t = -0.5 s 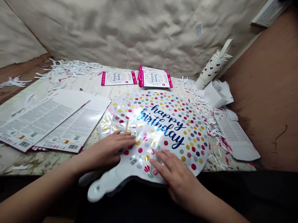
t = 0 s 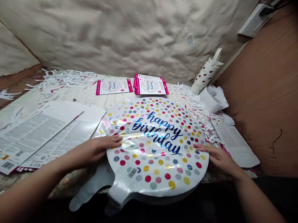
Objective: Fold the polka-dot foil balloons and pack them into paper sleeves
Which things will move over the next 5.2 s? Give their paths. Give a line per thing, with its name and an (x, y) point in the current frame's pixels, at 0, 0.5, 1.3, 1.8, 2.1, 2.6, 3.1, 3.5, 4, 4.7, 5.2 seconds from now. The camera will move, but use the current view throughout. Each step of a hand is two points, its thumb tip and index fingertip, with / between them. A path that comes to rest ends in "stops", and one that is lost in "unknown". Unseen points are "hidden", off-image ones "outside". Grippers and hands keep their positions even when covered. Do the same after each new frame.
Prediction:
polka-dot foil balloon: (156, 139) (153, 117) (151, 118) (149, 119) (139, 113) (136, 111) (234, 54) (147, 147) (146, 146) (147, 148) (140, 151)
left hand: (113, 145)/(123, 141) (123, 127)/(119, 114) (142, 145)/(140, 127) (164, 151)/(156, 128) unknown
right hand: (203, 150)/(195, 147) (192, 120)/(195, 122) (202, 138)/(208, 130) (196, 116)/(204, 110) (112, 144)/(107, 129) (121, 134)/(124, 130) (246, 65)/(246, 70) (162, 163)/(150, 158) (163, 163)/(153, 157) (169, 161)/(158, 157) (169, 141)/(159, 139)

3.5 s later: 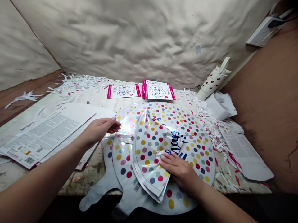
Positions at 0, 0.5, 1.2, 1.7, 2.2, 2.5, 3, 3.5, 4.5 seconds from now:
polka-dot foil balloon: (154, 152) (153, 150) (155, 152) (149, 155) (163, 131) (172, 124) (161, 128) (161, 124) (155, 138)
left hand: (118, 118)/(120, 125) (152, 113)/(151, 116) (158, 126)/(161, 120) (143, 116)/(147, 110) (164, 139)/(164, 135) (169, 140)/(170, 144) (176, 151)/(184, 138) (164, 149)/(165, 144) (139, 170)/(142, 165)
right hand: (170, 169)/(158, 163) (170, 169)/(160, 162) (177, 167)/(165, 163) (177, 147)/(166, 144) (176, 140)/(179, 142) (189, 126)/(190, 126) (204, 117)/(207, 117) (164, 148)/(155, 142) (144, 163)/(145, 166)

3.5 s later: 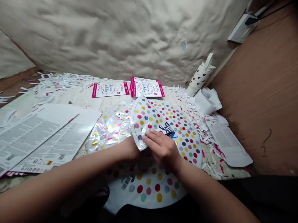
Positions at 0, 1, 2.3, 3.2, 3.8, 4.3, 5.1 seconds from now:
polka-dot foil balloon: (147, 122) (142, 136) (139, 150) (138, 144) (147, 151) (149, 167) (144, 144)
left hand: (150, 146)/(153, 142) (125, 170)/(128, 164) (152, 147)/(161, 142) (143, 179)/(145, 155) (134, 162)/(145, 149) (137, 175)/(152, 171) (143, 138)/(139, 145)
right hand: (149, 145)/(140, 141) (131, 163)/(133, 165) (159, 161)/(152, 158) (158, 140)/(160, 138) (163, 165)/(165, 149) (162, 170)/(153, 166) (150, 143)/(144, 138)

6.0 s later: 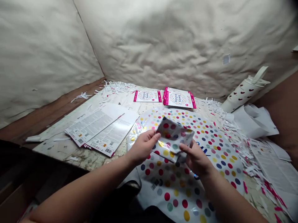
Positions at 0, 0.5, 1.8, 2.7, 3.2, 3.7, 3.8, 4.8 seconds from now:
polka-dot foil balloon: (173, 139) (186, 146) (195, 152) (187, 149) (189, 142) (193, 131) (195, 132) hidden
pink and white paper sleeve: (113, 133) (106, 128) (157, 177) (158, 179) (164, 168) (193, 137) (196, 137) (196, 172)
left hand: (161, 133)/(166, 136) (100, 117)/(99, 115) (177, 160)/(177, 158) (179, 163)/(180, 165) (180, 157)/(180, 159) unknown
right hand: (182, 144)/(180, 130) (189, 146)/(189, 140) (197, 150)/(192, 144) (186, 143)/(190, 143) (188, 145)/(185, 140) (205, 145)/(208, 136) (201, 148)/(206, 136) (209, 131)/(204, 132)

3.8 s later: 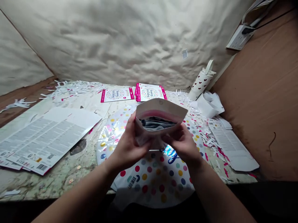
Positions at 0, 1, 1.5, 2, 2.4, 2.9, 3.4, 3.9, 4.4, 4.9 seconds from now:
pink and white paper sleeve: (159, 129) (163, 161) (162, 163) (163, 160) (164, 140) (151, 145) (155, 140) (150, 138) (149, 139) (167, 130)
left hand: (154, 141)/(144, 111) (149, 141)/(149, 143) (152, 153)/(149, 163) (150, 153)/(149, 160) (146, 152)/(143, 140) (140, 175)/(148, 172) (142, 152)/(141, 150) (141, 151)/(141, 153) (138, 147)/(139, 153) (131, 143)/(136, 123)
right hand: (164, 137)/(168, 126) (171, 121)/(168, 122) (156, 148)/(153, 151) (182, 132)/(176, 130) (166, 151)/(155, 138) (159, 177)/(152, 173) (157, 164)/(148, 154) (150, 163)/(144, 156) (159, 145)/(155, 146) (168, 131)/(169, 123)

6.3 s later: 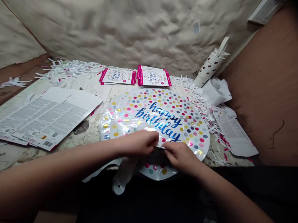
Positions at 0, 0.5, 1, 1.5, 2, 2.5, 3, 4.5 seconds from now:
polka-dot foil balloon: (158, 124) (157, 123) (157, 123) (159, 118) (159, 119) (156, 111) (150, 108) (129, 102)
left hand: (153, 150)/(154, 150) (129, 146)/(132, 143) (126, 151)/(135, 153) (128, 160)/(145, 163) (129, 156)/(144, 155) (122, 109)/(120, 116) (140, 135)/(139, 121) (143, 135)/(142, 136)
right hand: (164, 151)/(162, 155) (166, 156)/(172, 152) (187, 161)/(174, 144) (189, 137)/(180, 132) (198, 157)/(189, 132) (195, 114)/(196, 121) (184, 103)/(190, 106) (125, 128)/(114, 116)

